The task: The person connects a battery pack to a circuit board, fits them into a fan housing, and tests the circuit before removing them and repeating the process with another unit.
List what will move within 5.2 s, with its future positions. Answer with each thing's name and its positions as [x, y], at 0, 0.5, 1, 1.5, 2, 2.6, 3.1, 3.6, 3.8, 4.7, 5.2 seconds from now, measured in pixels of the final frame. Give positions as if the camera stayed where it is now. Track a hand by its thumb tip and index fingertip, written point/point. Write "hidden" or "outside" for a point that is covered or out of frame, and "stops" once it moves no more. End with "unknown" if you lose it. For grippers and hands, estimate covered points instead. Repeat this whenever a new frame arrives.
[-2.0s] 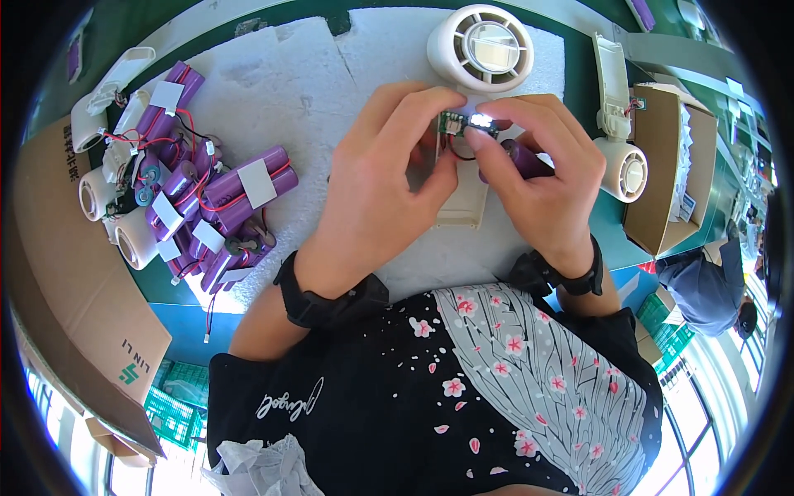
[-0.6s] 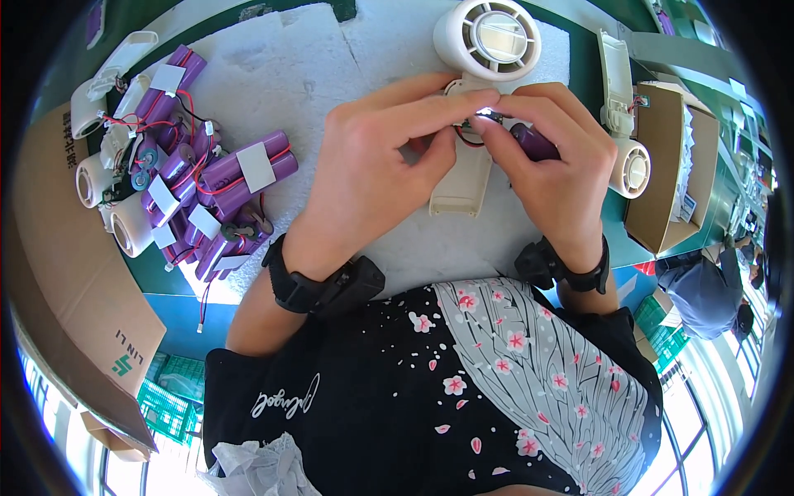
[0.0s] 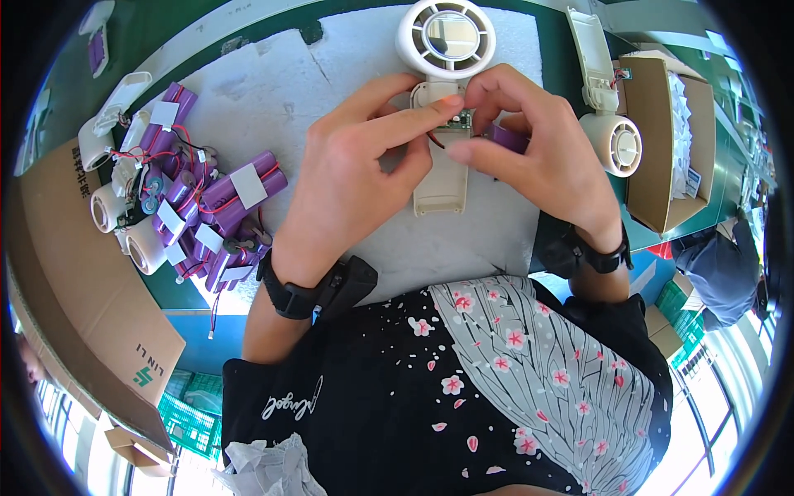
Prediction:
white fan housing: [444, 94] [427, 94] [416, 85] [415, 86] [414, 83] [415, 83] [417, 93] [409, 92] [413, 92] [417, 89] [418, 87]
purple battery pack: [509, 139] [498, 148] [491, 119] [480, 120] [479, 120] [480, 118] [493, 127] [528, 121] [528, 121] [516, 177] [500, 180]
small green circuit board: [457, 120] [440, 121] [422, 108] [418, 108] [417, 104] [421, 106] [419, 117] [403, 106] [401, 108] [425, 113] [434, 111]
left hand: [407, 134]/[452, 102] [412, 125]/[440, 100] [397, 131]/[427, 91] [397, 127]/[426, 92] [398, 126]/[427, 91] [402, 131]/[428, 92] [402, 141]/[427, 101] [382, 129]/[398, 92] [377, 133]/[395, 97] [410, 137]/[421, 95] [414, 131]/[431, 95]
right hand: [462, 147]/[469, 104] [493, 175]/[467, 94] [509, 113]/[510, 83] [507, 137]/[512, 125] [514, 135]/[514, 123] [519, 140]/[518, 130] [513, 145]/[518, 138] [710, 133]/[726, 123] [496, 138]/[503, 86] [516, 253]/[448, 126] [509, 241]/[465, 125]

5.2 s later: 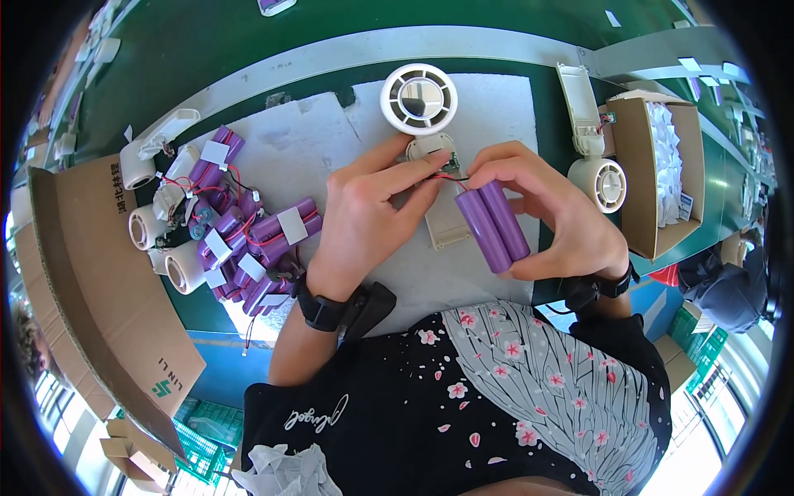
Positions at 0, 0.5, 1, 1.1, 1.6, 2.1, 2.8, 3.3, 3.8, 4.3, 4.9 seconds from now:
white fan housing: [431, 149] [429, 149] [428, 150] [428, 149] [426, 151] [428, 141] outside outside outside hidden hidden
purple battery pack: [493, 226] [463, 225] [451, 219] [452, 217] [452, 208] [456, 193] outside outside outside outside hidden
white fan housing: [591, 146] [591, 146] [591, 146] [591, 146] [591, 146] [591, 146] [591, 146] [585, 130] [482, 172] [461, 163] [461, 163]
purple battery pack: [287, 227] [287, 227] [287, 227] [287, 227] [287, 227] [287, 227] [287, 227] [297, 218] [308, 209] [504, 223] [511, 166]
left hand: [427, 182]/[441, 151] [428, 184]/[442, 154] [419, 185]/[443, 154] [418, 184]/[443, 153] [426, 193]/[440, 153] [438, 205]/[444, 143] [438, 172]/[431, 112] [333, 195]/[330, 159] [307, 207]/[321, 174] [450, 220]/[520, 219] [448, 195]/[439, 153]
right hand: [505, 274]/[468, 179] [479, 253]/[452, 192] [468, 253]/[448, 200] [467, 250]/[449, 204] [463, 242]/[458, 214] [460, 233]/[437, 170] [485, 102]/[491, 39] [581, 167]/[606, 130] [515, 144]/[484, 142] [521, 229]/[500, 197] [480, 174]/[489, 143]

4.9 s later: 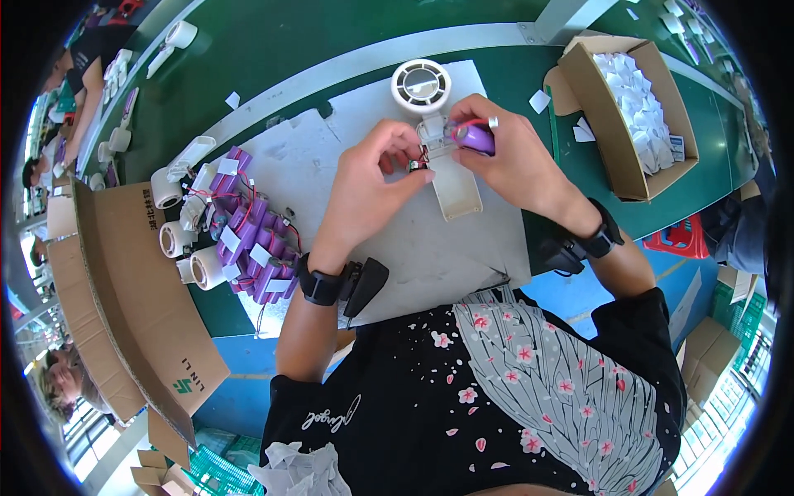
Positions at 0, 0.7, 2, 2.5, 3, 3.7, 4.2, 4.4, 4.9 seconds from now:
purple battery pack: [473, 136] [453, 181] [443, 196] [451, 153] [455, 157] [459, 161] hidden hidden hidden
small green circuit board: [418, 161] [415, 178] [418, 175] [414, 179] [412, 184] [408, 179] [406, 175] stops
left hand: [431, 182]/[416, 145] [423, 192]/[420, 163] [412, 197]/[418, 173] [410, 203]/[415, 181] [427, 190]/[433, 169] [416, 177]/[417, 169] [410, 181]/[413, 173] [412, 182]/[414, 174] [412, 196]/[414, 154]
right hand: [456, 158]/[458, 128] [447, 196]/[439, 164] [448, 210]/[430, 177] [459, 154]/[455, 150] [449, 216]/[457, 211] [442, 195]/[433, 174] [445, 184]/[435, 173] [443, 190]/[434, 178] [452, 189]/[437, 177]

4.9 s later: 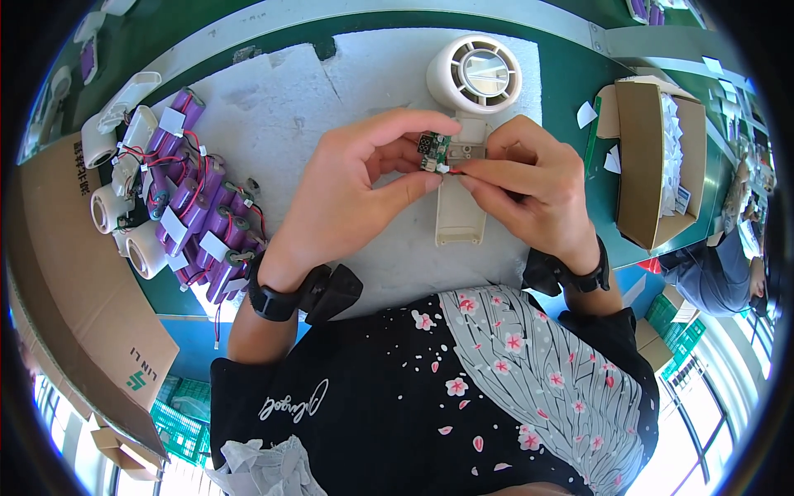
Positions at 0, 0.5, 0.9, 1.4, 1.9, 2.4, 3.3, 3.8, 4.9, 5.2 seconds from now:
white fan housing: [468, 131] [468, 131] [468, 131] [468, 131] [468, 131] [468, 131] [468, 131] [467, 133] [464, 134] [431, 99]
purple battery pack: hidden hidden [511, 191] [509, 188] [507, 190] [505, 185] [503, 195] [503, 198] [513, 203] [507, 157]
small green circuit board: [434, 151] [445, 150] [452, 150] [459, 147] [464, 147] [469, 144] [468, 149] [466, 156] [462, 158] [430, 121]
left hand: [435, 181]/[451, 131] [426, 183]/[439, 139] [423, 181]/[444, 146] [423, 172]/[465, 127] [428, 170]/[462, 130] [430, 161]/[455, 138] [437, 174]/[457, 135] [439, 174]/[453, 134] [432, 170]/[468, 144] [405, 141]/[435, 110]
right hand: [477, 179]/[467, 163] [473, 180]/[465, 168] [472, 181]/[468, 170] [467, 171]/[471, 130] [467, 167]/[472, 125] [466, 165]/[473, 122] [478, 159]/[481, 132] [478, 165]/[479, 144] [488, 218]/[485, 151] [503, 188]/[501, 135]

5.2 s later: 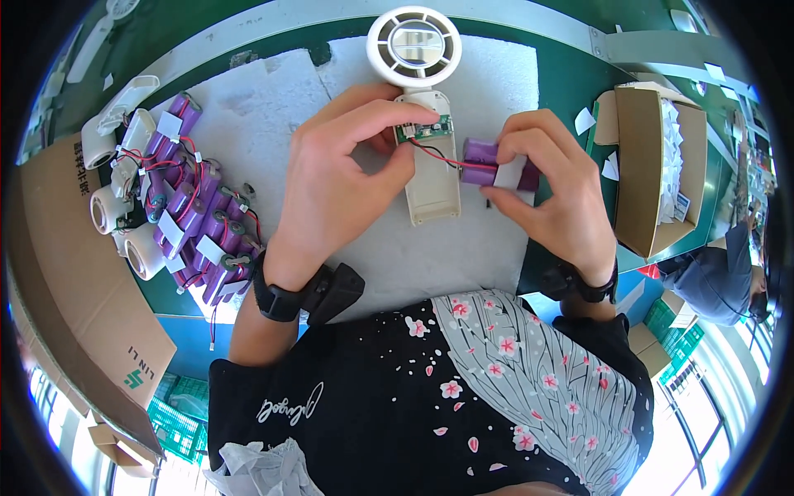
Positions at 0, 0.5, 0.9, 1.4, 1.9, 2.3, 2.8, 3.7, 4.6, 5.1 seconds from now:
white fan housing: [424, 105] [427, 114] [432, 108] [432, 104] [433, 105] [433, 101] [438, 110] [452, 92] [445, 90] [438, 96]
purple battery pack: [500, 166] [486, 162] [493, 155] [489, 158] [500, 147] stops
small green circuit board: [423, 128] [428, 136] [434, 125] [434, 123] [436, 124] [438, 120] [444, 140] [454, 117] [452, 114] [441, 117]
white fan housing: hidden hidden hidden hidden hidden hidden hidden hidden outside [556, 77]
left hand: [398, 148]/[429, 117] [412, 152]/[435, 124] [425, 143]/[440, 114] [428, 141]/[441, 110] [428, 140]/[443, 107] [435, 136]/[443, 104] [445, 147]/[457, 116] [450, 124]/[466, 96] [445, 120]/[463, 93] [440, 133]/[454, 98]
right hand: [497, 196]/[496, 143] [510, 183]/[510, 170] [511, 161]/[512, 153] [506, 162]/[513, 157] [687, 144]/[691, 136] unknown

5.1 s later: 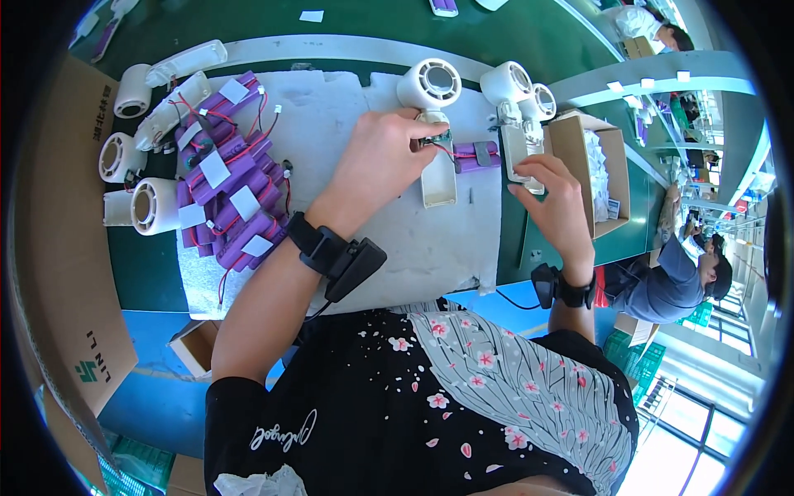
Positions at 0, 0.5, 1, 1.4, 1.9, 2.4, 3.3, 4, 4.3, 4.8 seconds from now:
white fan housing: [433, 124] [428, 125] [427, 126] [427, 125] [429, 126] [427, 126] [428, 127] outside stops
purple battery pack: [476, 156] [478, 171] [479, 189] [453, 184] [437, 179] [435, 174] [433, 175] outside stops
left hand: [433, 150]/[444, 126] [425, 151]/[438, 125] [427, 153]/[439, 128] [431, 147]/[437, 129] [424, 140]/[439, 128] [423, 154]/[441, 127] [426, 177]/[438, 132] [413, 132]/[418, 82] [428, 134]/[432, 97] [296, 136]/[278, 113]
right hand: [520, 185]/[525, 167] [477, 185]/[461, 148] [491, 242]/[458, 155] [458, 227]/[448, 153] [441, 216]/[440, 166] [445, 210]/[444, 176] [438, 215]/[432, 156] [449, 101]/[460, 55] [505, 110]/[521, 70] [492, 85]/[496, 49]

